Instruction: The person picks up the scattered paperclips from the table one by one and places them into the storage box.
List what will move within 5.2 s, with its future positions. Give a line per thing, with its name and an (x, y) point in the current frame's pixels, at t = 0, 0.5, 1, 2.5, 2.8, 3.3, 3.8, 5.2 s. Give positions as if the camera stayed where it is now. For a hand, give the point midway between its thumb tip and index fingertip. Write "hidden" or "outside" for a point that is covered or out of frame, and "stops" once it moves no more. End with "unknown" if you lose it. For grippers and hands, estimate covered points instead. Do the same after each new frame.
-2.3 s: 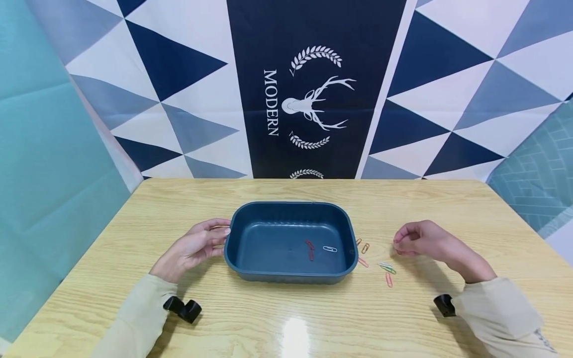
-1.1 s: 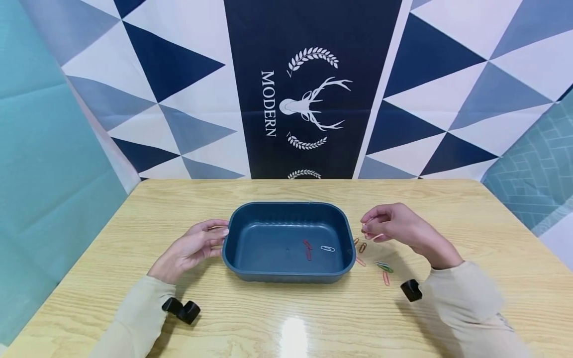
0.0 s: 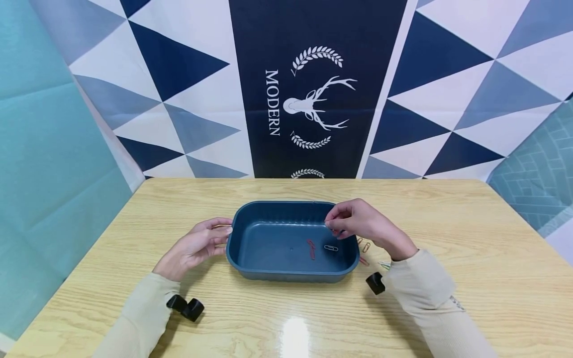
red paperclip: (333, 230) (332, 229) (331, 228) (324, 252) stops
right hand: (337, 224) (335, 223) (334, 222) (409, 241) (416, 246) (408, 252) (393, 261) (401, 257)

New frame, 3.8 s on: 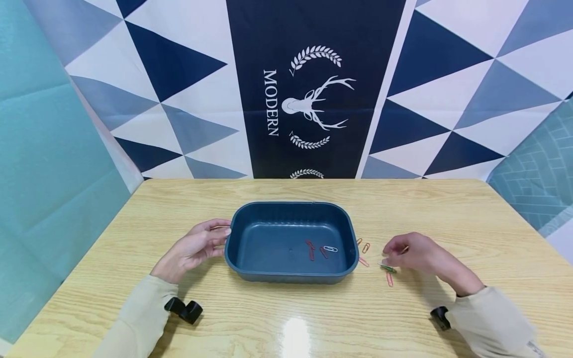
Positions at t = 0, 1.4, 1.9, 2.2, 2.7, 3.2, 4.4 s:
white paperclip: (386, 265) (391, 259) (394, 256) (392, 245) (389, 240) (350, 225) (316, 231)
right hand: (393, 261) (401, 258) (404, 254) (400, 246) (395, 237) (357, 222) (324, 224)

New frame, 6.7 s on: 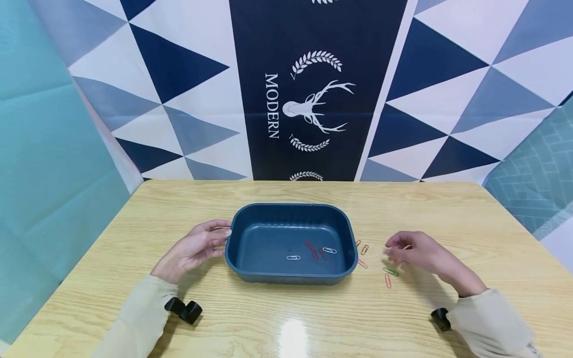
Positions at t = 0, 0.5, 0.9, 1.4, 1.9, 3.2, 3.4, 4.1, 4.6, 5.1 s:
green paperclip: (391, 271) (391, 271) (393, 265) (393, 263) (392, 252) (317, 225) (317, 226) (314, 235) (314, 234) (304, 267)
right hand: (394, 251) (398, 266) (402, 267) (403, 265) (400, 251) (327, 222) (325, 223) (323, 233) stops

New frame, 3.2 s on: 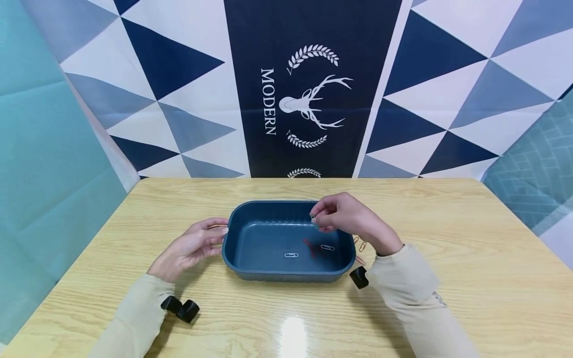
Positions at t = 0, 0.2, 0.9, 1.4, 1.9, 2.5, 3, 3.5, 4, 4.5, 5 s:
green paperclip: (314, 222) (314, 223) (311, 232) (311, 232) (301, 265) stops
bright pink paperclip: (386, 277) (386, 277) (386, 277) (386, 277) (386, 277) (386, 277) (386, 277) (386, 277) (386, 277) (389, 269) (392, 262)
right hand: (324, 219) (323, 220) (321, 230) (320, 229) (320, 228) (337, 225) (370, 226) (388, 231) (393, 260) (400, 267) (403, 268)

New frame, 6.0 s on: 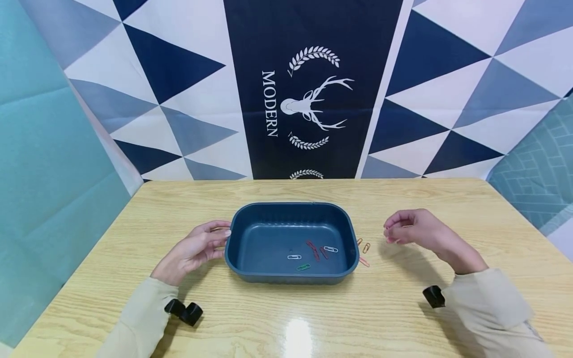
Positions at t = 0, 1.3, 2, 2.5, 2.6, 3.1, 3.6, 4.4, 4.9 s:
bright pink paperclip: (389, 237) (316, 227) (316, 231) (302, 254) stops
right hand: (394, 231) (324, 221) (323, 224) (322, 221) (322, 221) (328, 219) (355, 221) (388, 237) (380, 250)

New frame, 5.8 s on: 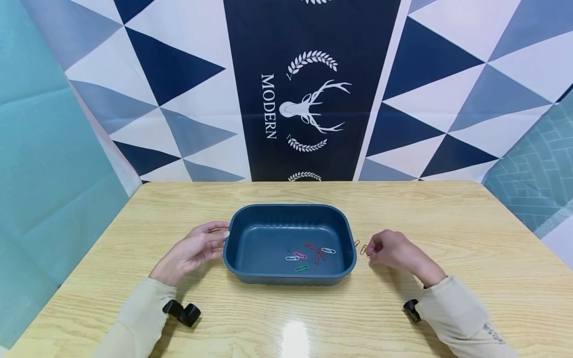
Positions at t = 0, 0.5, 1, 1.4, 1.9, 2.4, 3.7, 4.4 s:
light pink paperclip: (366, 261) (372, 257) (368, 247) (363, 235) (322, 225) (314, 232) (313, 233) (312, 236)
right hand: (382, 260) (384, 256) (378, 247) (371, 232) (331, 222) (322, 229) stops

